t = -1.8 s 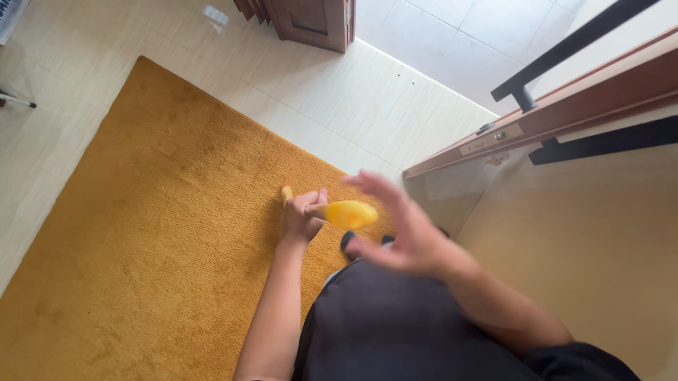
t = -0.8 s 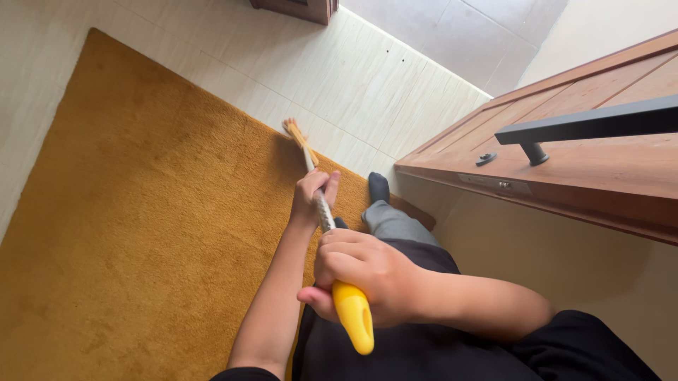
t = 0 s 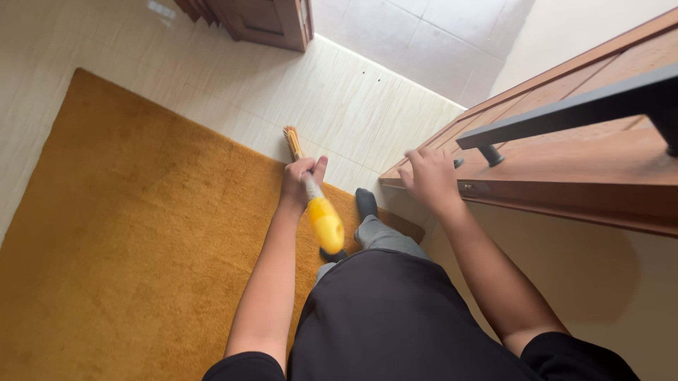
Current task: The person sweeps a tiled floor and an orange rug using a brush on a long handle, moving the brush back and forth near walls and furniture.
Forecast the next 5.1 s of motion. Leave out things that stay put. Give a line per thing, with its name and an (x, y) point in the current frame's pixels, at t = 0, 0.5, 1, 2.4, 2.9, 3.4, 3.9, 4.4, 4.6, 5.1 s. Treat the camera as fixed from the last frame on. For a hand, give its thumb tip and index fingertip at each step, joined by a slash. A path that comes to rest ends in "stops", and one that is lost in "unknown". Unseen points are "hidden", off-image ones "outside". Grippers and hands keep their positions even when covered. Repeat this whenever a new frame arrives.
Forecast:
long-handled brush with yellow grip: (309, 183) (293, 194) (296, 192) (293, 189) (295, 215) (318, 185) (317, 176) (325, 159) (310, 162) (382, 160)
wooden door with black handle: (493, 151) (488, 136) (510, 136) (507, 185) stops
left hand: (325, 158)/(313, 176) (310, 166)/(300, 181) (314, 165)/(301, 179) (308, 177)/(295, 191) (314, 181)/(308, 197) (342, 172)/(319, 171) (331, 157)/(321, 171) (340, 147)/(325, 158) (317, 150)/(307, 156) (395, 157)/(377, 167)
right hand: (400, 171)/(407, 155) (405, 175)/(420, 164) (432, 178)/(444, 163) (317, 218)/(326, 198) (262, 313)/(274, 299) (363, 256)/(371, 240) (349, 197)/(354, 195) (391, 204)/(386, 203) (363, 187)/(369, 186) (469, 223)/(481, 215)

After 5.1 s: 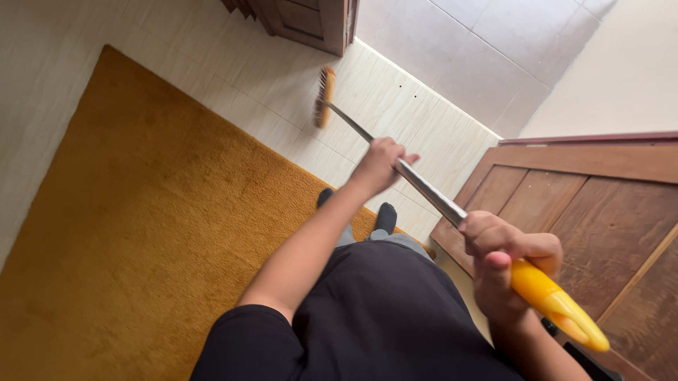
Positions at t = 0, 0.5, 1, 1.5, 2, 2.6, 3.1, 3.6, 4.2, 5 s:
long-handled brush with yellow grip: (404, 168) (341, 145) (353, 151) (299, 171) (336, 154) (304, 130) (348, 103) (332, 166) (364, 151) (302, 156)
left hand: (417, 158)/(397, 167) (360, 139)/(344, 142) (371, 163)/(354, 156) (321, 173)/(306, 177) (366, 148)/(350, 151) (318, 127)/(303, 131) (368, 98)/(352, 102) (339, 174)/(323, 169) (382, 143)/(367, 142) (339, 161)/(335, 171)
right hand: (501, 263)/(514, 251) (369, 194)/(375, 195) (415, 259)/(452, 248) (317, 201)/(337, 201) (291, 229)/(305, 237) (336, 163)/(347, 160) (349, 159)/(359, 155) (406, 209)/(427, 210) (332, 211)/(349, 217) (323, 162)/(333, 147)

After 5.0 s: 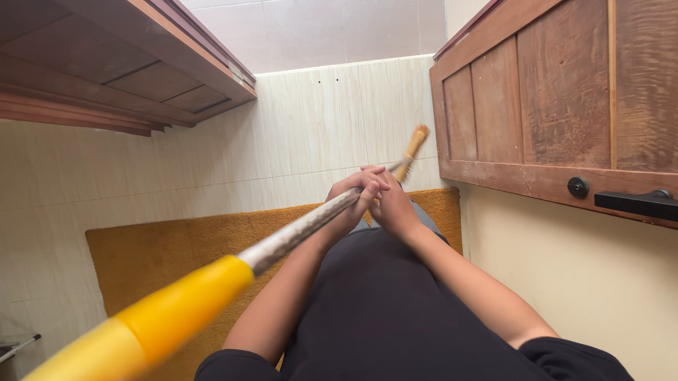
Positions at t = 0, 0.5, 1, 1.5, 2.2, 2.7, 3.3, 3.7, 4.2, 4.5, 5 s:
long-handled brush with yellow grip: (344, 200) (361, 197) (385, 157) (390, 140) (456, 132) (440, 165) (407, 194) (438, 131) (449, 153) (437, 175) (447, 119)
left hand: (379, 185)/(381, 195) (268, 207)/(276, 220) (373, 208)/(361, 219) (448, 233)/(422, 232) (518, 158)/(508, 174) (544, 338)/(486, 285) (519, 206)/(488, 223) (546, 173)/(524, 189) (605, 202)/(574, 223) (567, 179)/(539, 204) (553, 169)/(540, 195)
right hand: (364, 192)/(364, 174) (382, 200)/(381, 190) (397, 144)/(390, 140) (381, 137)/(373, 134) (440, 135)/(436, 132) (418, 171)/(413, 158) (393, 201)/(389, 199) (409, 120)/(404, 118) (422, 151)/(413, 151) (418, 186)/(412, 182) (419, 107)/(415, 107)

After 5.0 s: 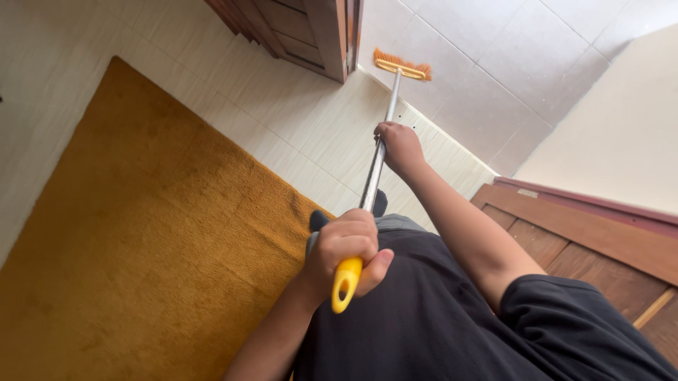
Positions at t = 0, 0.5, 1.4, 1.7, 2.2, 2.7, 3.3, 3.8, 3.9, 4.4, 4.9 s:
long-handled brush with yellow grip: (378, 159) (305, 245) (192, 255) (164, 279) (169, 238) (259, 157) (151, 144) (34, 107) (14, 106) outside outside
left hand: (389, 253)/(361, 264) (342, 323)/(310, 324) (87, 335)/(115, 302) (142, 292)/(150, 292) (137, 268)/(138, 270) (193, 206)/(190, 218) (72, 165)/(84, 181) outside outside outside outside
right hand: (382, 140)/(378, 137) (321, 241)/(317, 237) (242, 228)/(240, 221) (191, 281)/(198, 274) (213, 239)/(206, 235) (307, 144)/(298, 138) (208, 150)/(193, 142) (87, 117)/(79, 109) (64, 116)/(58, 111) outside outside

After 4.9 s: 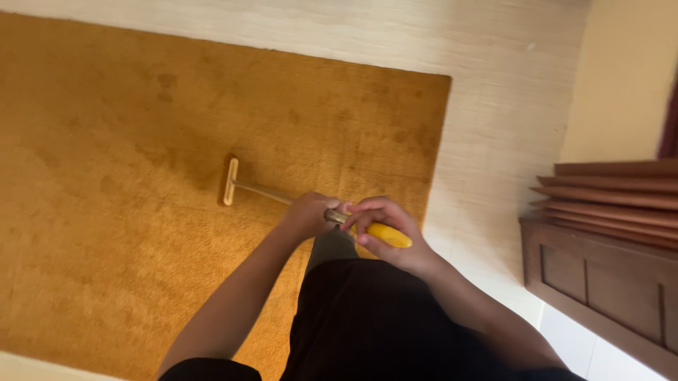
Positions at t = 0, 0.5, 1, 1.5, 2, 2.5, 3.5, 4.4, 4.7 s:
long-handled brush with yellow grip: (328, 215) (251, 122) (272, 85) outside outside outside outside outside outside
left hand: (343, 219)/(340, 215) (268, 143)/(262, 137) (299, 103)/(283, 113) (312, 13)/(302, 17) outside outside outside outside outside
right hand: (357, 238)/(352, 211) (263, 137)/(268, 139) (321, 63)/(319, 75) outside outside outside outside outside outside

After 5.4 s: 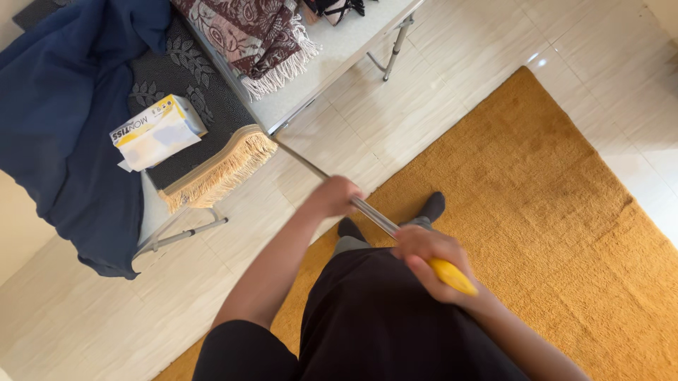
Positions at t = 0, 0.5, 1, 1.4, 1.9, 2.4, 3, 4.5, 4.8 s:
long-handled brush with yellow grip: (356, 202) (343, 173) (456, 206) (430, 221) (560, 223) (575, 236) (428, 273) (516, 229) (523, 227)
left hand: (354, 203)/(350, 208) (348, 172)/(338, 172) (457, 214)/(430, 212) (429, 217)/(419, 223) (547, 202)/(525, 211) (540, 235)/(534, 223) (415, 264)/(416, 259) (500, 203)/(497, 210) (508, 221)/(507, 214)
right hand: (411, 259)/(414, 266) (363, 218)/(375, 224) (565, 278)/(567, 279) (504, 230)/(499, 235) (611, 298)/(638, 303) outside (509, 298)/(508, 303) (595, 308)/(625, 317) outside

